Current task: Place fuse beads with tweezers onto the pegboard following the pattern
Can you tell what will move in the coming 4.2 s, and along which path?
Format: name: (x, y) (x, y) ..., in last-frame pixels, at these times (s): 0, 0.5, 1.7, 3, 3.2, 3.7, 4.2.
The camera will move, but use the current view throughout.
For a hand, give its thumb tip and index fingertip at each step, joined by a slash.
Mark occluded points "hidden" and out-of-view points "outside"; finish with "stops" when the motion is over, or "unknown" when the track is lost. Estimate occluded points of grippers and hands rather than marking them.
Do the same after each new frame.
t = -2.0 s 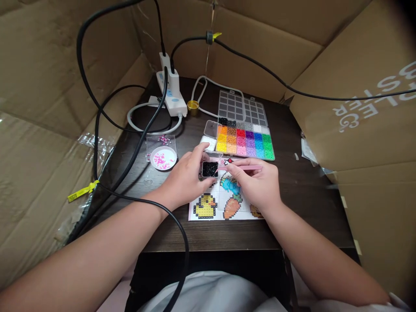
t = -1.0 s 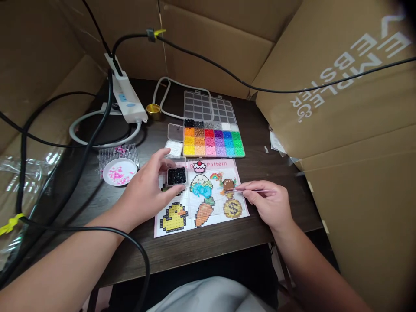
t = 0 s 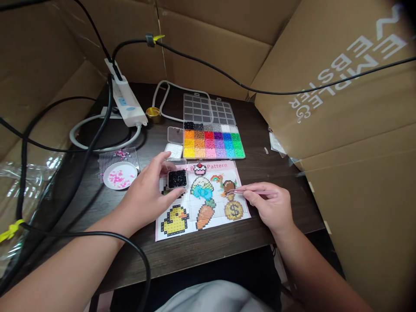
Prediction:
pink tweezers: (252, 192) (257, 209) (246, 210) (209, 174) (244, 174) (263, 205) (253, 210)
right hand: (242, 191)/(241, 190) (240, 201)/(239, 199) (239, 201)/(232, 196) (189, 171)/(193, 171) (226, 171)/(227, 168) (249, 199)/(247, 194) (241, 201)/(237, 194)

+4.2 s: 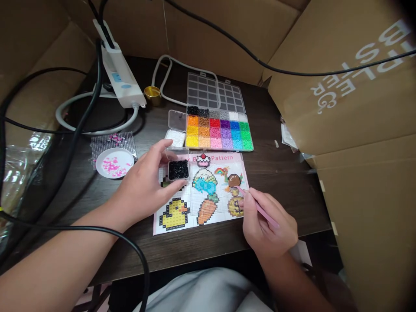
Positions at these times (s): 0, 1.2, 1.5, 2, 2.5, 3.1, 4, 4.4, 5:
pink tweezers: (260, 209) (265, 206) (226, 172) (211, 173) (278, 194) (260, 207) stops
right hand: (247, 198)/(244, 190) (248, 193)/(250, 185) (207, 163)/(207, 160) (190, 165)/(194, 168) (263, 183)/(266, 178) (248, 196)/(248, 191) stops

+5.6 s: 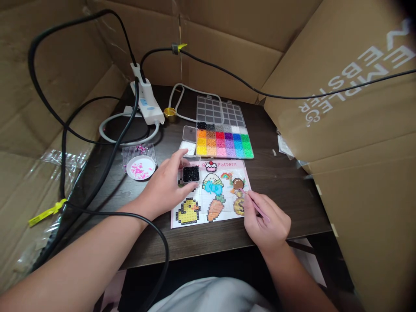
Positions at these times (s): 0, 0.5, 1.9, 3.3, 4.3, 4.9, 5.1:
pink tweezers: (256, 206) (256, 206) (220, 172) (267, 200) (267, 201) (268, 202) (256, 191)
right hand: (247, 198)/(243, 193) (247, 198)/(245, 193) (205, 165)/(207, 172) (255, 193)/(256, 189) (254, 194)/(254, 191) (255, 193)/(256, 191) (240, 184)/(240, 180)

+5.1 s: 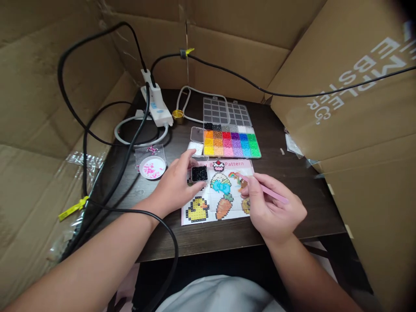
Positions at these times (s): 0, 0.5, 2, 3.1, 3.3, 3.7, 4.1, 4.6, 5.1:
pink tweezers: (264, 189) (240, 179) (274, 198) (247, 181) (276, 186) (277, 197) stops
right hand: (248, 182)/(248, 178) (229, 174)/(226, 172) (261, 192)/(261, 188) (235, 175)/(231, 174) (259, 180)/(258, 177) (266, 193)/(263, 188) stops

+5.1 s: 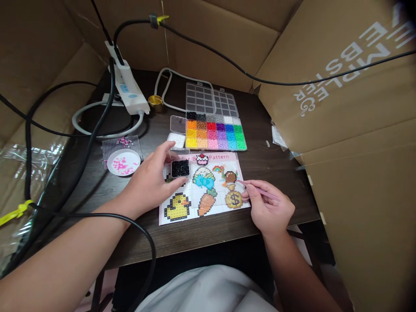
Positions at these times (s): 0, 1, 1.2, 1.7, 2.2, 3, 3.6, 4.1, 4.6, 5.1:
pink tweezers: (259, 191) (258, 189) (257, 190) (259, 191) (259, 192) (259, 190) (260, 191) (251, 182) (219, 175) (264, 181)
right hand: (249, 185)/(245, 183) (247, 186)/(244, 184) (247, 186)/(244, 183) (248, 186)/(245, 183) (248, 188)/(246, 185) (249, 188)/(246, 187) (249, 188)/(246, 185) (237, 174)/(235, 174) (203, 167)/(203, 167) (258, 180)/(258, 176)

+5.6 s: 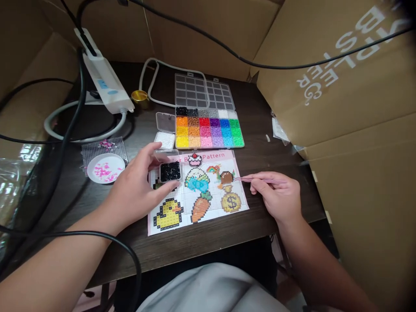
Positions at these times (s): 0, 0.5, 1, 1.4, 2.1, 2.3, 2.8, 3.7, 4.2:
pink tweezers: (261, 180) (260, 181) (262, 181) (262, 181) (206, 174) (207, 174) (266, 183) (263, 184) (261, 183)
right hand: (251, 179)/(249, 177) (250, 178)/(247, 177) (250, 179)/(246, 177) (251, 178)/(248, 178) (186, 170)/(190, 171) (186, 169)/(191, 169) (257, 178)/(256, 177) (251, 180)/(249, 179) (249, 180)/(247, 179)

